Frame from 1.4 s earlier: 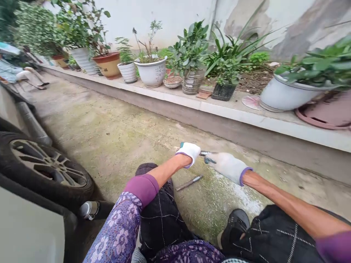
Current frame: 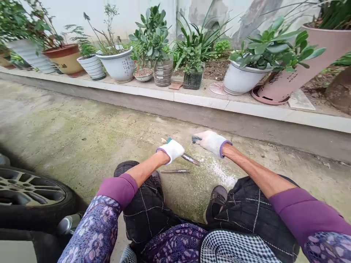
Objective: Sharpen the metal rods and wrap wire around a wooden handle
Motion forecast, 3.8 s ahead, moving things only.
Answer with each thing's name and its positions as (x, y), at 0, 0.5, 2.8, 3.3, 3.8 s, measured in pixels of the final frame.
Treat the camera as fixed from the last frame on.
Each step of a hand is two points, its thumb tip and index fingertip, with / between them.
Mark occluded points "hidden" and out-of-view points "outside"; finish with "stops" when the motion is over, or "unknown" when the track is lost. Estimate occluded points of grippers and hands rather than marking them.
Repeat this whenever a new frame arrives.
wooden handle wrapped in shiny metal wire: (184, 156) (186, 141) (182, 163) (188, 154) (181, 131)
slim metal rod: (175, 171) hidden hidden (164, 166) (172, 168)
left hand: (175, 151)/(176, 154) (174, 143)/(176, 145) (176, 160)/(177, 161) (177, 161)/(177, 162) (179, 138)/(176, 135)

